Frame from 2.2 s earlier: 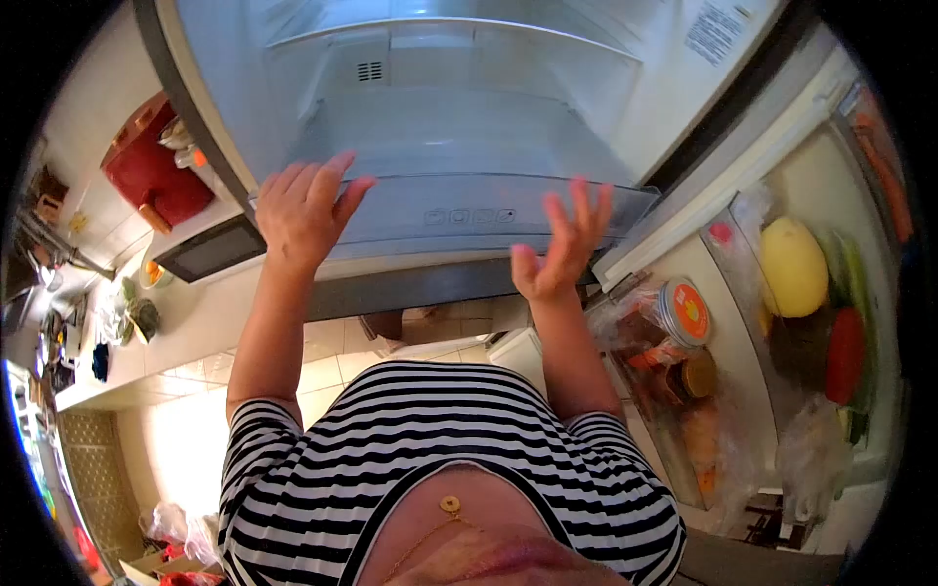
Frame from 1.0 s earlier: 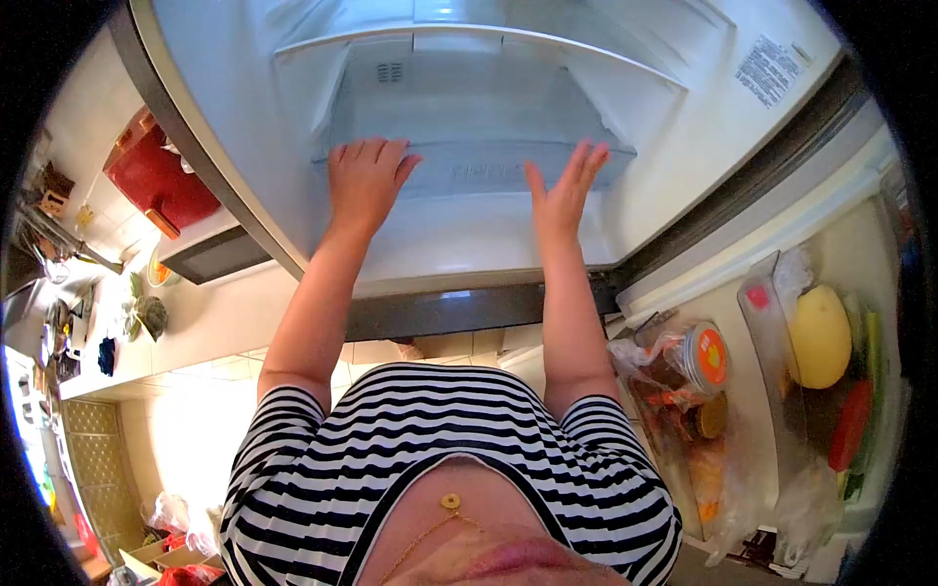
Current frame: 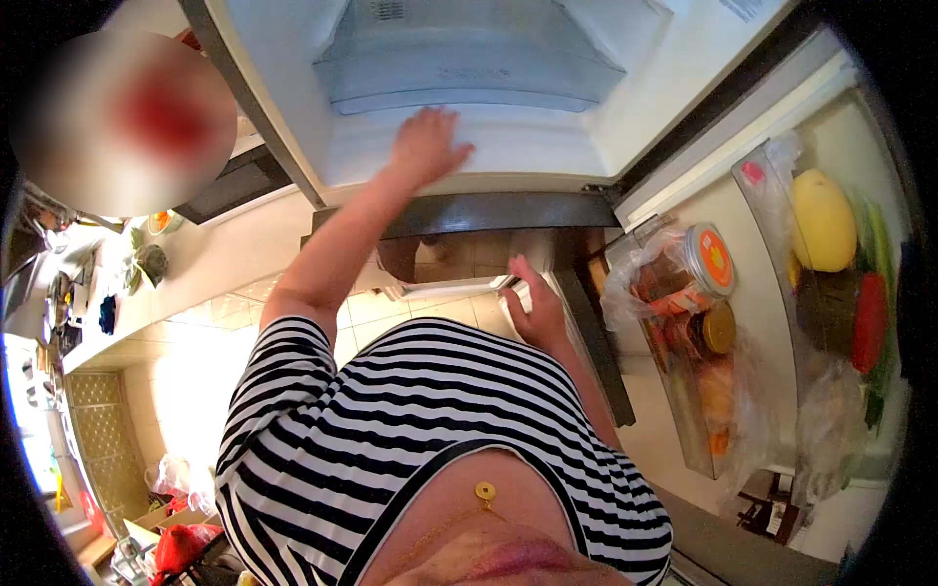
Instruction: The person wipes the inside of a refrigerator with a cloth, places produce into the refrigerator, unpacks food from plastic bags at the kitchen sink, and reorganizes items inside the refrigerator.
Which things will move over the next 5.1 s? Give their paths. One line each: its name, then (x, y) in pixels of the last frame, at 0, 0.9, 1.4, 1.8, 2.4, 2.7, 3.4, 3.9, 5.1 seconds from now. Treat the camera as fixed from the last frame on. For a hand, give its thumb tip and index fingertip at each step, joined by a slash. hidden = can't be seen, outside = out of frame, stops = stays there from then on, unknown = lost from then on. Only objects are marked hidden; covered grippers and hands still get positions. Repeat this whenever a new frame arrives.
blue cloth: (107, 314) (107, 314) (107, 314) (107, 314) (107, 314) (105, 317) (157, 350) (262, 406) (561, 117)
left hand: (465, 138)/(456, 108) (348, 355)/(334, 325) (207, 316)/(195, 300) (191, 358)/(182, 349) (122, 330)/(108, 328) (107, 308)/(97, 301) (147, 358)/(152, 348) (256, 401)/(263, 381) (307, 337)/(307, 325)
right hand: (507, 290)/(519, 256) (419, 302)/(415, 271) (310, 304)/(316, 295) (247, 296)/(252, 291) (190, 306)/(196, 307) (178, 327)/(186, 320) (149, 338)/(152, 325) (257, 407)/(292, 382) (575, 125)/(578, 116)

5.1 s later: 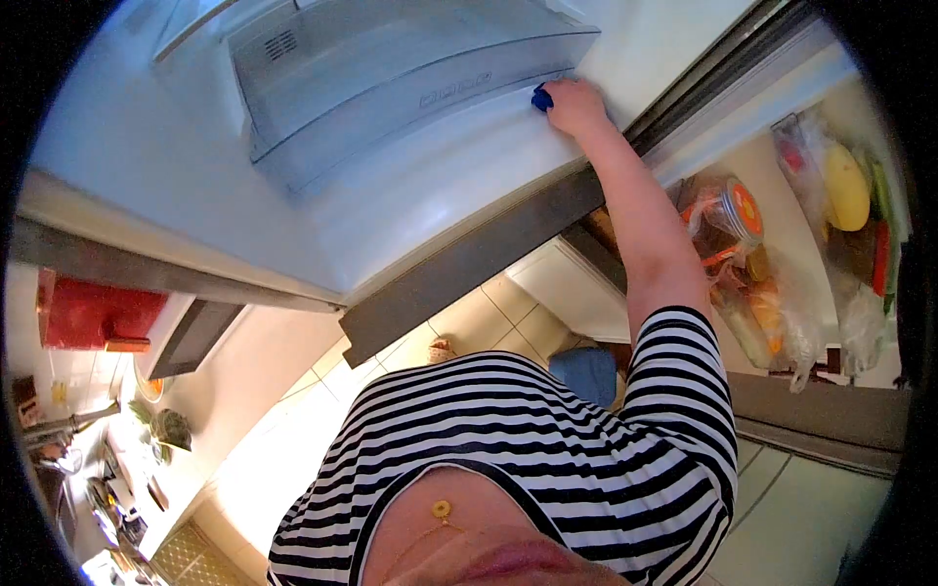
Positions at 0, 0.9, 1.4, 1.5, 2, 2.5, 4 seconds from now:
blue cloth: (544, 98) (542, 292) (426, 266) (362, 327) (384, 428) (244, 387) (244, 387)
plastic-wrapped pumpkin half: (170, 432) (170, 432) (170, 432) (170, 432) (170, 432) (170, 432) (197, 464)
left hand: (365, 415)/(357, 402) (404, 493)/(386, 485) (423, 471)/(399, 468) (415, 463)/(387, 461) (385, 452)/(355, 441) (250, 414)/(205, 419) (203, 515)/(149, 421)
right hand: (554, 98)/(550, 86) (569, 285)/(563, 243) (439, 295)/(439, 263) (393, 359)/(378, 337) (437, 456)/(402, 436) (459, 368)/(458, 350) (217, 465)/(204, 402)

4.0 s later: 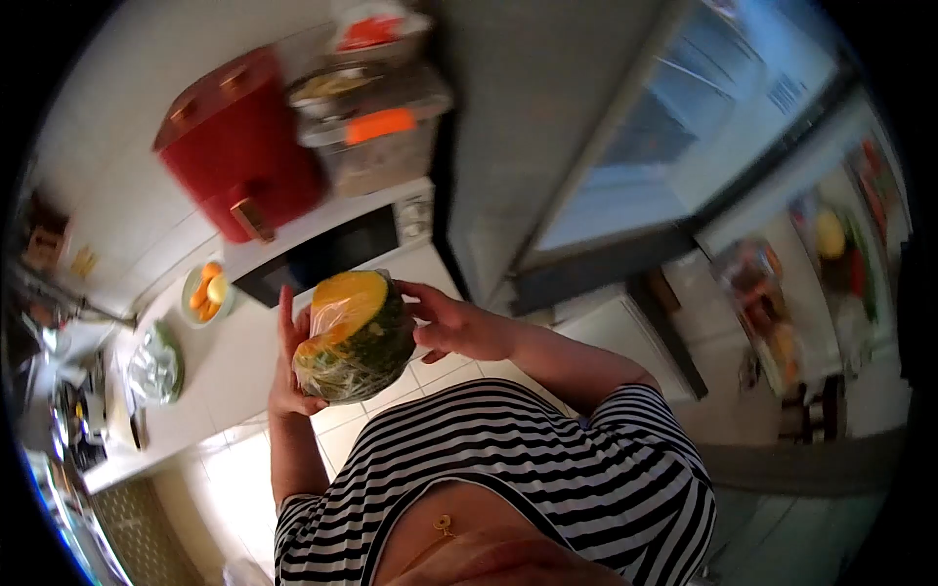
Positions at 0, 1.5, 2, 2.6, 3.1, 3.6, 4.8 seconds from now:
plastic-wrapped pumpkin half: (353, 337) (695, 120) (652, 98) (622, 99) (601, 93) (618, 106) (618, 106)
left hand: (330, 399)/(289, 280) (673, 139)/(702, 100) (646, 111)/(659, 70) (605, 108)/(642, 88) (608, 98)/(613, 70) (709, 270)/(733, 247) (182, 372)/(148, 369)
right hand: (411, 330)/(397, 278) (723, 264)/(716, 243) (718, 274)/(708, 254) (709, 302)/(698, 292) (698, 298)/(689, 288) (659, 337)/(645, 326) (364, 372)/(365, 366)

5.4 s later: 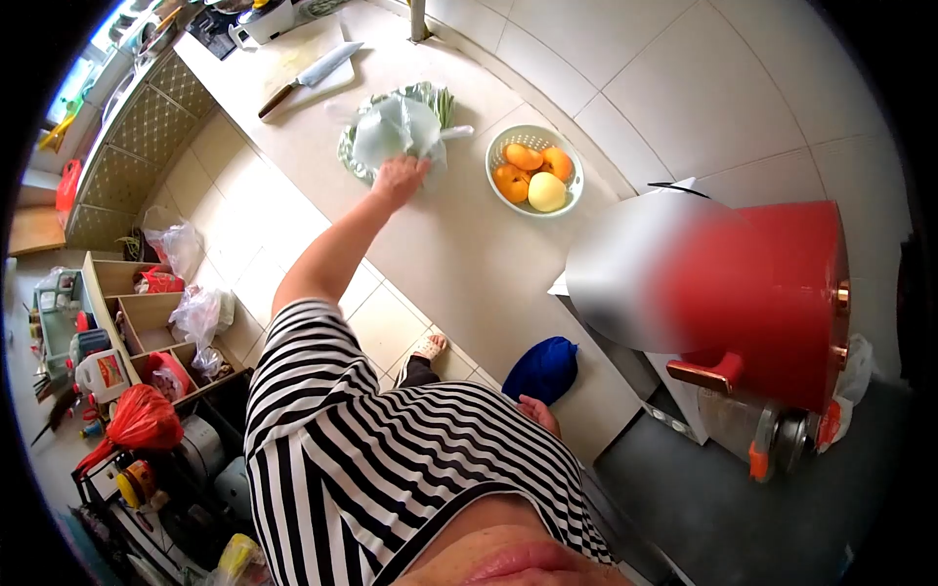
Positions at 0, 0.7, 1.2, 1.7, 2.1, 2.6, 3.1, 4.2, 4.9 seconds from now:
bagged green beans and greens: (399, 135) (418, 214) (419, 256) (549, 483) outside outside (745, 581) (738, 559) (738, 559)
left hand: (416, 175)/(423, 160) (406, 205)/(366, 169) (396, 252)/(395, 232) (522, 505)/(541, 479) outside outside (756, 584)/(767, 565) outside outside
right hand: (519, 404)/(521, 394) (516, 406)/(517, 395) (499, 403)/(500, 390) (523, 502)/(529, 493) outside outside outside/(754, 578) (724, 585)/(740, 584) outside

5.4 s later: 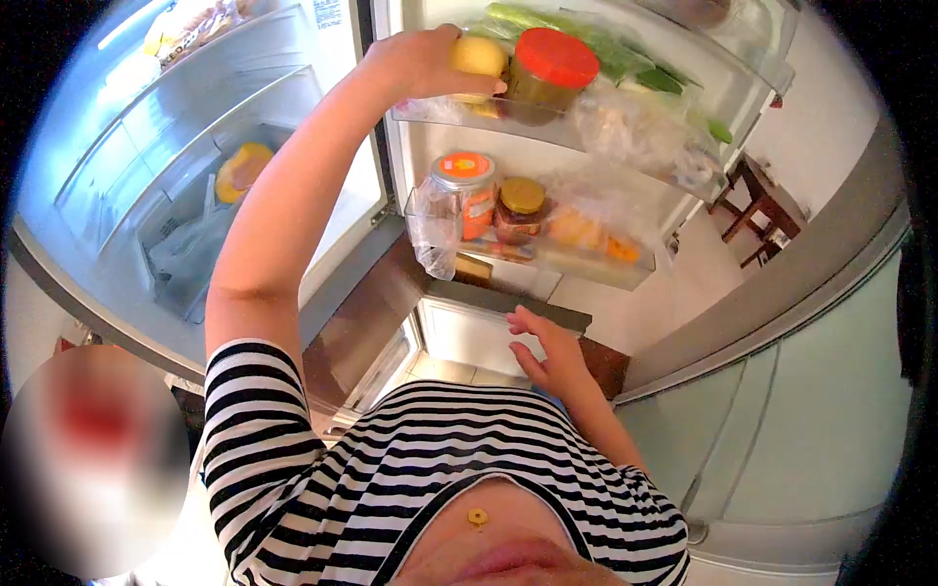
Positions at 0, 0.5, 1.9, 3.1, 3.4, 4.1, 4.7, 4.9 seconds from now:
yellow apple: (475, 67) (405, 13) (231, 172) (247, 69) stops
left hand: (491, 84)/(449, 33) (377, 3)/(399, 0) (204, 164)/(251, 119) (240, 46)/(232, 63) (249, 48)/(232, 55) (434, 55)/(437, 13) (496, 41)/(549, 6) (497, 42)/(536, 8)
right hand: (513, 346)/(514, 308) (525, 347)/(526, 311) (478, 338)/(471, 301) (505, 329)/(509, 293) (500, 331)/(503, 293) (526, 349)/(529, 310) (558, 363)/(566, 322) (562, 359)/(567, 321)

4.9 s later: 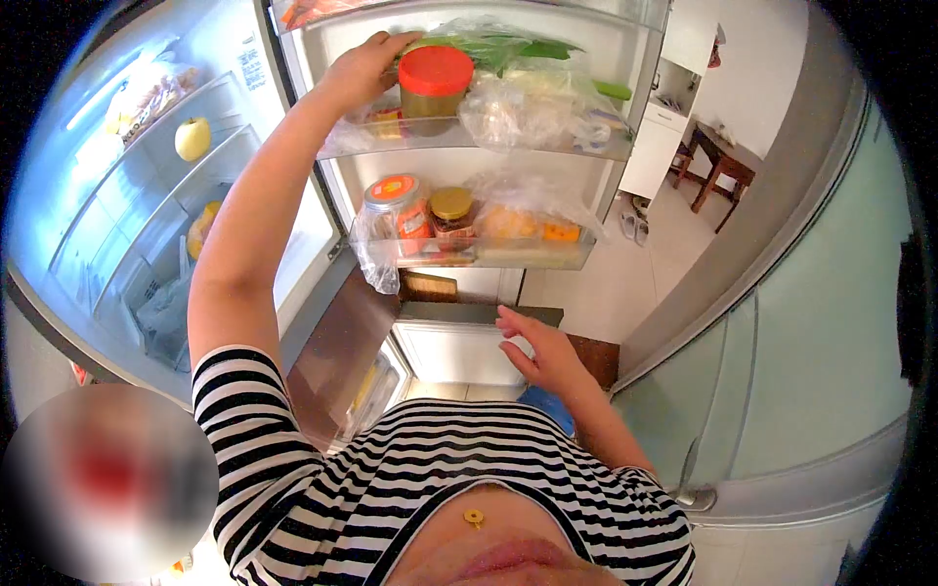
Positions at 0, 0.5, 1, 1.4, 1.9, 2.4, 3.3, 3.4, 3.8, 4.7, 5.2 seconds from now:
jar with red lid: (434, 88) (434, 88) (431, 76) (407, 58) (251, 129) (241, 235) (233, 243) (245, 252) (253, 263) (235, 265) (235, 265)
bagged green onions and stalks: (506, 53) (493, 50) (489, 40) (437, 80) (437, 80) (437, 80) (437, 80) (437, 80) (437, 80) (412, 57) (409, 180)
left hand: (390, 70)/(416, 31) (399, 57)/(402, 30) (379, 40)/(374, 25) (399, 104)/(370, 45) (272, 131)/(251, 95) (240, 241)/(242, 221) (249, 248)/(226, 224) (262, 255)/(234, 238) (275, 265)/(239, 254) (292, 204)/(341, 199) (398, 236)/(389, 182)
right hand: (508, 344)/(503, 306) (444, 115)/(443, 66) (422, 71)/(436, 37) (410, 56)/(409, 10) (388, 94)/(382, 37) (381, 181)/(366, 137) (389, 206)/(372, 167) (391, 211)/(373, 175) (405, 163)/(383, 131) (443, 43)/(411, 21) (430, 215)/(402, 213)

